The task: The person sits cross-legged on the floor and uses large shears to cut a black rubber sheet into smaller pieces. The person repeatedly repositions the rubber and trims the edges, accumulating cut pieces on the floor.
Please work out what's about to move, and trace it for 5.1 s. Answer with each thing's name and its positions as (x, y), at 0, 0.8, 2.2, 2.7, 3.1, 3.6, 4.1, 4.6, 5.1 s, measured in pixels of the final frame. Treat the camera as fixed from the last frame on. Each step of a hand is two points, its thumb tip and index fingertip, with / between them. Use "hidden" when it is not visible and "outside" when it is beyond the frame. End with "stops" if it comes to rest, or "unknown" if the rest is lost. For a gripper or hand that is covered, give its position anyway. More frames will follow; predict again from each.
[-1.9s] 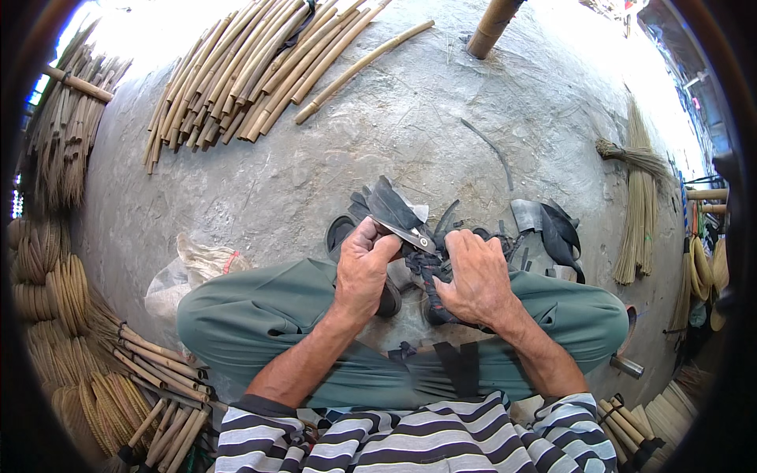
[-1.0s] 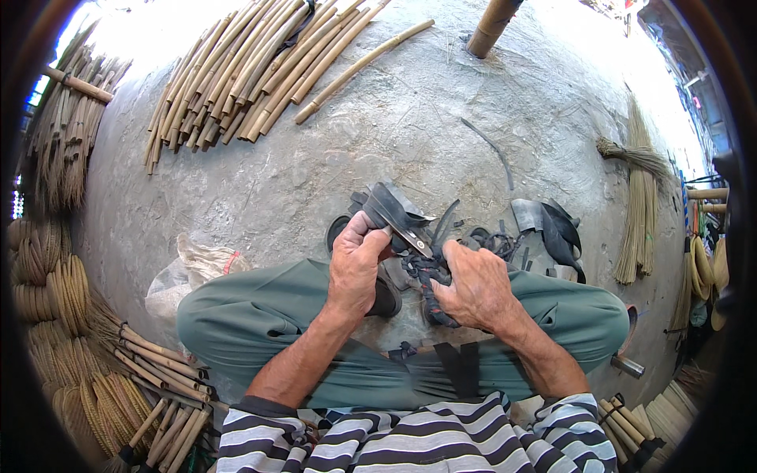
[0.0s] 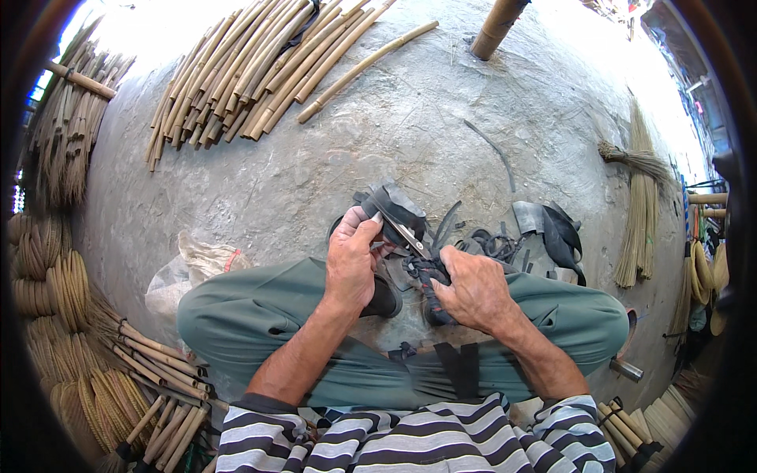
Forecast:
left hand: (377, 218)/(382, 212) (389, 227)/(397, 215) (395, 231)/(402, 217) (386, 222)/(392, 210) (395, 235)/(404, 217) (393, 227)/(400, 216) (377, 219)/(383, 207) (386, 225)/(393, 212) (393, 227)/(400, 215)

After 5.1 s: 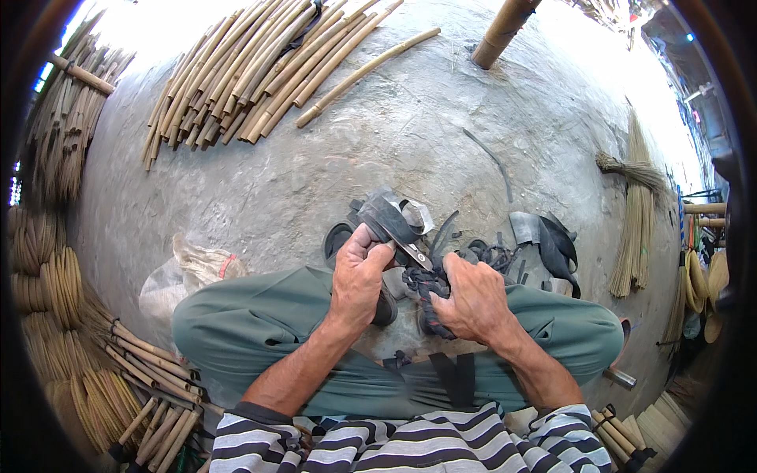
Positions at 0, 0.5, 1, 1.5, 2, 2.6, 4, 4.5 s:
large shears with wrapped handles: (421, 258) (422, 255) (419, 258) (418, 260) (419, 261) (419, 259) (413, 271) (584, 238)
short black rubber piece: (390, 219) (389, 212) (384, 215) (389, 215) (389, 217) (392, 220) (402, 227) (403, 246)
narrow black rubber strip: hidden hidden hidden hidden hidden hidden (369, 231) (356, 218)
left hand: (392, 240)/(400, 227) (396, 247)/(404, 231) (381, 235)/(387, 223) (380, 232)/(388, 226) (385, 241)/(393, 232) (381, 237)/(389, 228) (380, 236)/(384, 232) (348, 211)/(351, 209)
right hand: (428, 295)/(451, 276) (432, 289)/(449, 266) (430, 291)/(447, 273) (429, 299)/(448, 280) (431, 300)/(451, 281) (427, 299)/(450, 281) (425, 303)/(445, 291) (577, 248)/(569, 257)

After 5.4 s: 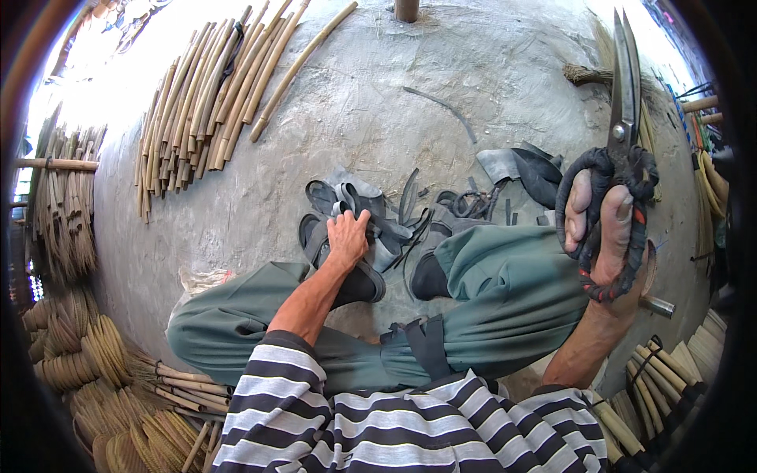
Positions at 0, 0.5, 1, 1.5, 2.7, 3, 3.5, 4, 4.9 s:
large shears with wrapped handles: (621, 134) (599, 134) (580, 127) (569, 124) (550, 142) (556, 149) (557, 129) (663, 147) (631, 153)
short black rubber piece: (381, 225) (381, 225) (381, 225) (381, 225) (381, 225) (381, 225) (381, 225) (365, 212) (414, 204)
narrow black rubber strip: (341, 201) (276, 203) (147, 225) (206, 219) stops
narrow black rubber strip: (388, 225) (388, 225) (388, 225) (388, 225) (214, 214) (142, 240) (169, 233) (194, 227) (194, 227)
left hand: (361, 235)/(364, 219) (254, 195)/(250, 188) (119, 219)/(111, 212) (294, 220)/(305, 201) (135, 239)/(135, 234) (92, 246)/(89, 247) (215, 219)/(219, 196) (377, 270)/(397, 242) (421, 202)/(420, 187)
right hand: (628, 182)/(578, 198) (581, 198)/(566, 181) (569, 186)/(549, 190) (541, 177)/(540, 179) (522, 204)/(538, 210) (535, 186)/(541, 199) (532, 183)/(538, 187) (645, 209)/(605, 212) (623, 163)/(590, 174)

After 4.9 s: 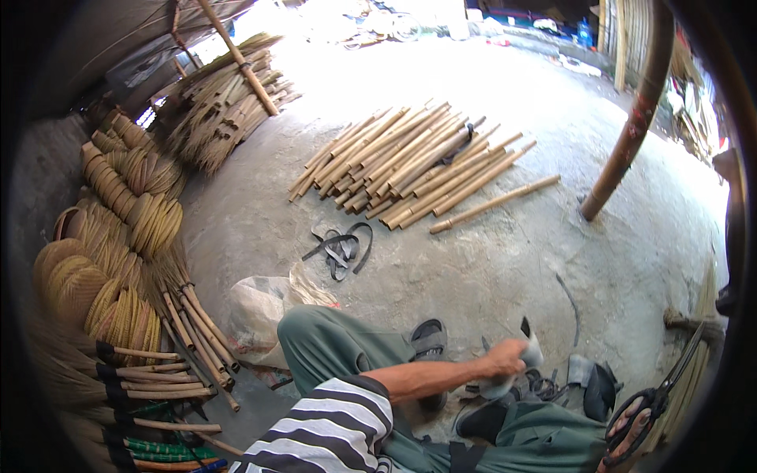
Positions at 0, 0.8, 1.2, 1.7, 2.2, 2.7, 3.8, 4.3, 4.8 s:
large shears with wrapped handles: (665, 388) (655, 448) (595, 414) (609, 401) hidden hidden (553, 319) (560, 310) (571, 312)
short black rubber piece: (511, 364) (570, 442) (570, 442) (570, 442) hidden hidden hidden hidden hidden
long black rubber sheet: (595, 383) (595, 383) (595, 383) (594, 384) (699, 361) (660, 260) (508, 314) stops
left hand: (519, 366)/(525, 355) (514, 370)/(516, 364) (436, 331)/(437, 326) (439, 336)/(442, 330) (458, 343)/(461, 335) (553, 319)/(562, 287) (494, 287)/(506, 291) (504, 310)/(518, 311) (515, 350)/(524, 343)
right hand: (657, 392)/(637, 395) (642, 441)/(636, 447) (585, 420)/(592, 424) (600, 407)/(603, 408) unknown

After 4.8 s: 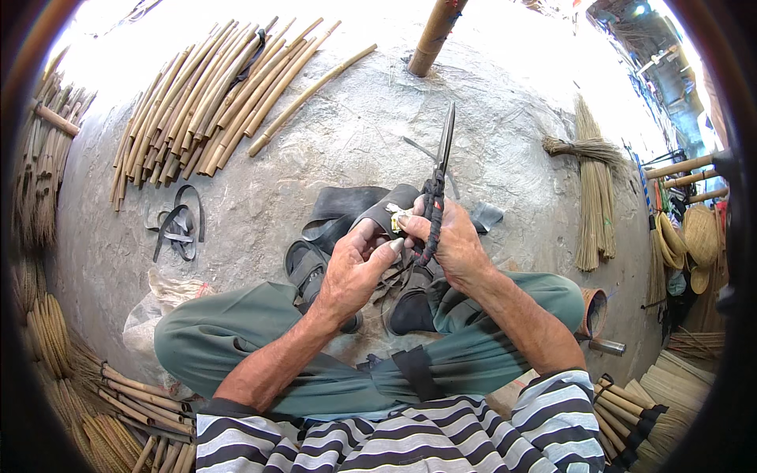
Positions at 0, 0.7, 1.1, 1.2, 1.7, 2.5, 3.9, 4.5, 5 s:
large shears with wrapped handles: (440, 173) (406, 216) (460, 174) (439, 183) (621, 44) (486, 218) (505, 137) (467, 216) (417, 167)
long black rubber sheet: (361, 209) (352, 219) (374, 233) (370, 232) (362, 231) (371, 217) (428, 217) (398, 214) (404, 233)
small yellowish scrap: (400, 218) (423, 213) (436, 210) (421, 238) hidden hidden hidden hidden hidden
left hand: (393, 242)/(399, 229) (374, 253)/(387, 247) (371, 253)/(395, 242) (366, 248)/(389, 237) (351, 236)/(360, 238) (359, 260)/(360, 273) (389, 195)/(409, 203) (377, 164)/(387, 160) (401, 213)/(410, 192)
right hand: (403, 216)/(412, 215) (397, 234)/(403, 220) (433, 200)/(443, 192) (421, 224)/(432, 214) (594, 62)/(602, 63) (490, 232)/(496, 227) (470, 199)/(477, 192) (449, 252)/(454, 240) (440, 191)/(439, 168)

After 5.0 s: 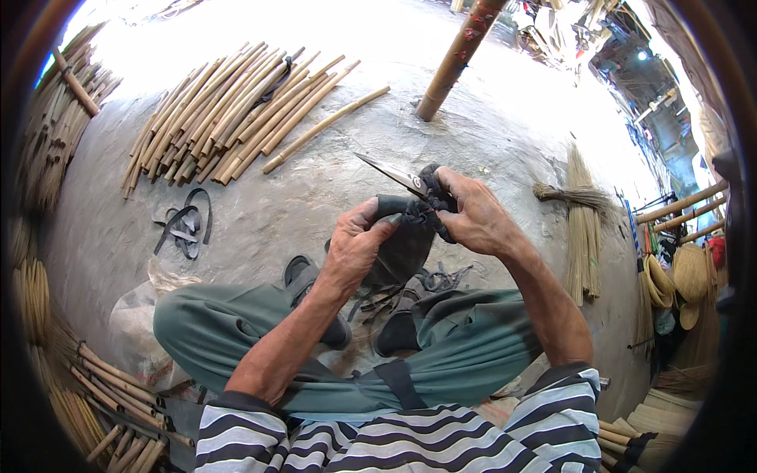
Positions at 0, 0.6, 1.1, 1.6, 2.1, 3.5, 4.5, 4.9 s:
large shears with wrapped handles: (418, 188) (525, 68) (537, 62) (477, 99) (500, 118) (395, 287) (402, 299) (393, 294)
long black rubber sheet: (402, 242) (453, 179) (461, 163) (430, 186) (412, 202) (339, 254) (350, 276) (352, 283)
left hand: (402, 223)/(410, 208) (391, 241)/(396, 239) (381, 239)/(377, 212) (429, 159)/(437, 148) (389, 158)/(405, 158) (332, 229)/(340, 237) (352, 262)/(357, 269) (355, 280)/(355, 283)
right hand: (435, 208)/(435, 190) (523, 96)/(515, 69) (522, 89)/(515, 66) (470, 133)/(472, 118) (468, 159)/(469, 158) (426, 286)/(403, 341) (411, 298)/(412, 346) (407, 298)/(409, 343)

